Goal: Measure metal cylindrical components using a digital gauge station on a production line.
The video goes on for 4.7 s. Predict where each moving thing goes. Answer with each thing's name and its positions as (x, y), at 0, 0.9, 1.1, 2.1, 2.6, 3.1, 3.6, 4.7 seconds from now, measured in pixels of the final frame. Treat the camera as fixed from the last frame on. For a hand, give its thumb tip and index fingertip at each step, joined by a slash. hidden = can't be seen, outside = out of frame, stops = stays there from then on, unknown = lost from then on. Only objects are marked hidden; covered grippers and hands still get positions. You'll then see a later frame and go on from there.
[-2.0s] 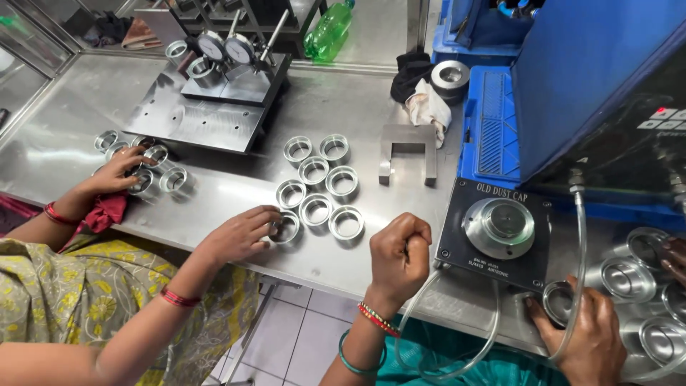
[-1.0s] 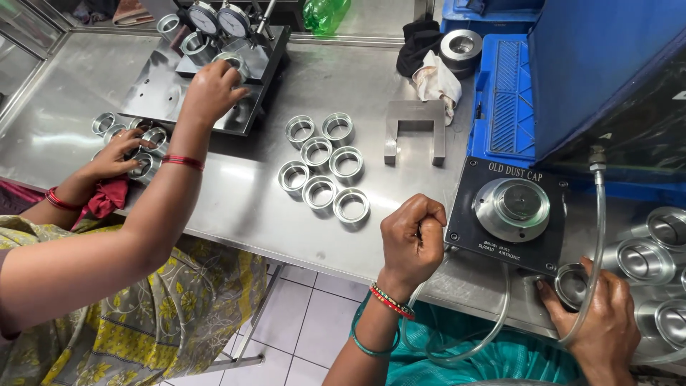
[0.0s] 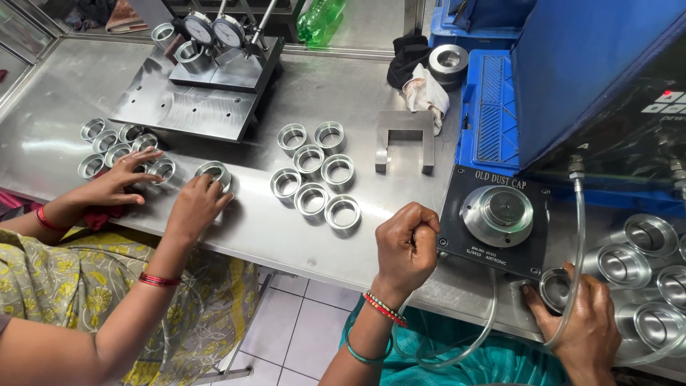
left hand: (422, 225)/(433, 229) (431, 224)/(442, 228) (435, 225)/(445, 230) (424, 195)/(433, 199) (447, 233)/(451, 237) (467, 231)/(471, 238) (457, 227)/(463, 237) (466, 229)/(471, 239)
right hand: (524, 294)/(569, 268) (522, 290)/(566, 264) (520, 290)/(568, 264) (528, 297)/(572, 281) (524, 302)/(570, 275) (526, 293)/(570, 265) (525, 294)/(570, 269) (519, 292)/(561, 268)

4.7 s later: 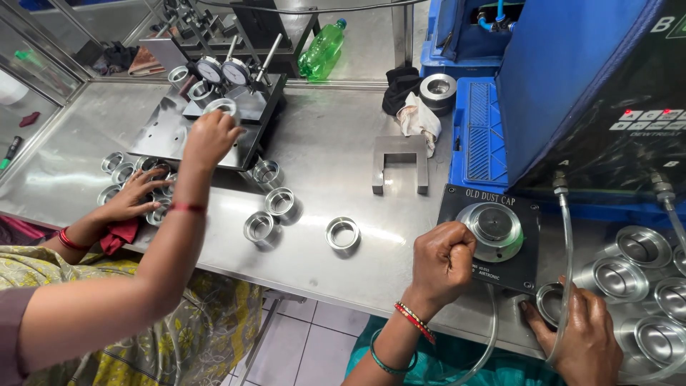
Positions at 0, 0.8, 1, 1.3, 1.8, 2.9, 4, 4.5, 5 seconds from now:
machined metal cup: (494, 224) (494, 224) (494, 224) (494, 224) (498, 221) (500, 203) (399, 178) (400, 172) (377, 220)
machined metal cup: (553, 303) (553, 303) (557, 308) (558, 305) (552, 301) (623, 265) (496, 222) stops
left hand: (460, 245)/(465, 255) (481, 249)/(487, 256) (482, 247)/(491, 255) (472, 246)/(479, 254) (492, 241)/(487, 217) (511, 237)/(504, 168) (397, 201)/(406, 189) (397, 191)/(401, 183) (389, 228)/(363, 215)
right hand: (524, 310)/(564, 284) (527, 311)/(570, 283) (527, 309)/(567, 280) (529, 306)/(569, 277) (527, 306)/(570, 279) (600, 263)/(626, 232) (499, 254)/(521, 220) (572, 273)/(581, 257) (592, 291)/(619, 276)

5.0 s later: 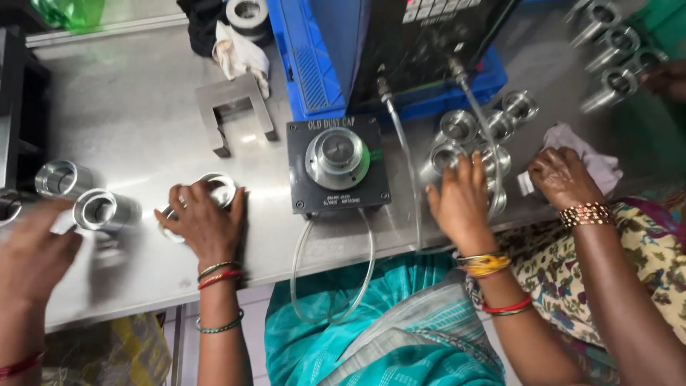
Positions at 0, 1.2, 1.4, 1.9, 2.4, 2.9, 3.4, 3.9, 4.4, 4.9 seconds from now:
machined metal cup: (218, 191) (97, 200) stops
machined metal cup: (338, 148) (298, 122) (231, 140) (233, 155) (222, 129) (224, 172) (158, 199) stops
machined metal cup: (447, 161) (376, 145) (325, 153) (329, 156) (329, 156) (329, 156) (328, 158) (336, 159) (232, 138) (238, 161)
machined metal cup: (491, 199) (491, 199) (491, 199) (491, 199) (478, 201) (431, 205) (448, 173) (451, 169) (325, 148) (319, 156)
machined metal cup: (175, 222) (134, 238) stops
left hand: (243, 192)/(207, 188) (337, 152)/(278, 77) (269, 156)/(216, 114) (253, 177)/(244, 162) (250, 152)/(238, 138) (259, 180)/(234, 178) (331, 170)/(292, 133) (359, 183)/(313, 119) (273, 149)/(214, 109) (265, 182)/(240, 155)
right hand: (429, 186)/(444, 165) (353, 162)/(373, 114) (307, 175)/(315, 122) (333, 187)/(347, 137) (443, 224)/(461, 206) (406, 218)/(435, 180) (429, 176)/(451, 152) (432, 176)/(448, 145) (311, 171)/(318, 118) (318, 182)/(332, 122)

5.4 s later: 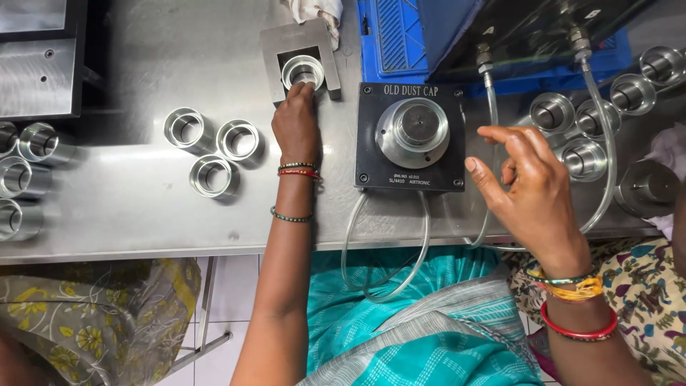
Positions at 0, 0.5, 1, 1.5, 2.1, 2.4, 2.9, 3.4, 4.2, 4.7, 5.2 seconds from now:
machined metal cup: (238, 140) (238, 140) (220, 132) (191, 93) stops
machined metal cup: (302, 74) (316, 89) (254, 157) (200, 137) stops
machined metal cup: (419, 122) (419, 122) (419, 122) (419, 122) (425, 111) (332, 46) (313, 116) (298, 72) (293, 148) (238, 159) (238, 159)
machined metal cup: (583, 161) (583, 161) (546, 173) (530, 168) (548, 134) (439, 114) (410, 114) (415, 113) (415, 113) (421, 111) (433, 97)
machined metal cup: (551, 113) (551, 113) (551, 113) (551, 113) (551, 113) (551, 113) (551, 113) (551, 113) (499, 159) (534, 150) (530, 111)
left hand: (306, 98)/(312, 84) (340, 101)/(316, 98) (280, 153)/(225, 126) (376, 133)/(366, 91) (434, 144)/(418, 62) (375, 73)/(315, 6) (334, 142)/(313, 97) (299, 102)/(304, 87) (321, 151)/(291, 146) (446, 131)/(412, 65) (454, 130)/(431, 46)
right hand: (468, 164)/(483, 131) (528, 166)/(555, 147) (515, 183)/(546, 165) (502, 174)/(546, 149) (530, 142)/(558, 105) (412, 135)/(444, 78) (389, 143)/(415, 82) (526, 118)/(537, 106) (471, 167)/(516, 135) (526, 148)/(552, 128) (515, 127)/(550, 74)

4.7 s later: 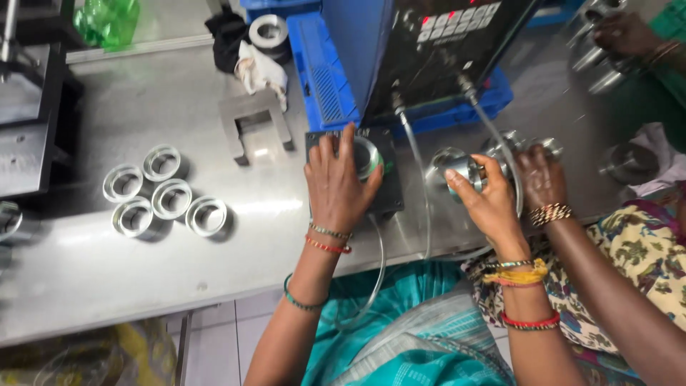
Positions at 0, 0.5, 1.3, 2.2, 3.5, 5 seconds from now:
machined metal cup: (360, 157) (364, 144) (271, 164) (266, 149) (183, 189) (183, 189)
machined metal cup: (463, 177) (446, 146) (359, 164) (354, 156) (357, 165) (259, 142)
machined metal cup: (481, 143) (481, 143) (481, 143) (481, 143) (471, 166) (352, 166)
left hand: (383, 170)/(346, 123) (387, 167)/(355, 108) (291, 183)/(270, 161) (291, 160)/(272, 158) (374, 184)/(350, 131) (264, 163)/(269, 154)
right hand: (450, 175)/(469, 158) (427, 158)/(445, 118) (336, 191)/(354, 136) (445, 180)/(451, 166) (443, 177)/(477, 142) (394, 182)/(399, 160)

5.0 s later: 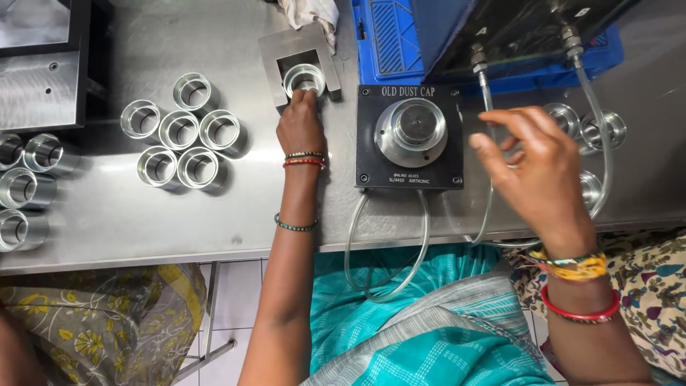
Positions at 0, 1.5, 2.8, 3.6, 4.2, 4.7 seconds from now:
machined metal cup: (303, 81) (244, 160) (244, 160) (244, 160) (237, 153) (232, 172)
machined metal cup: (417, 122) (431, 123) (319, 106) (300, 84) (283, 129) (245, 132)
machined metal cup: hidden (540, 159) (420, 125) (415, 118) stops
machined metal cup: (586, 191) (586, 191) (586, 191) (586, 191) (573, 180) (533, 188)
left hand: (307, 107)/(313, 97) (446, 144)/(419, 77) (333, 133)/(318, 107) (332, 104)/(310, 95) (310, 132)/(281, 133) (301, 115)/(281, 93)
right hand: (468, 147)/(478, 120) (517, 165)/(561, 135) (411, 156)/(429, 92) (547, 173)/(553, 165) (522, 196)/(568, 178) (504, 208)/(524, 194)

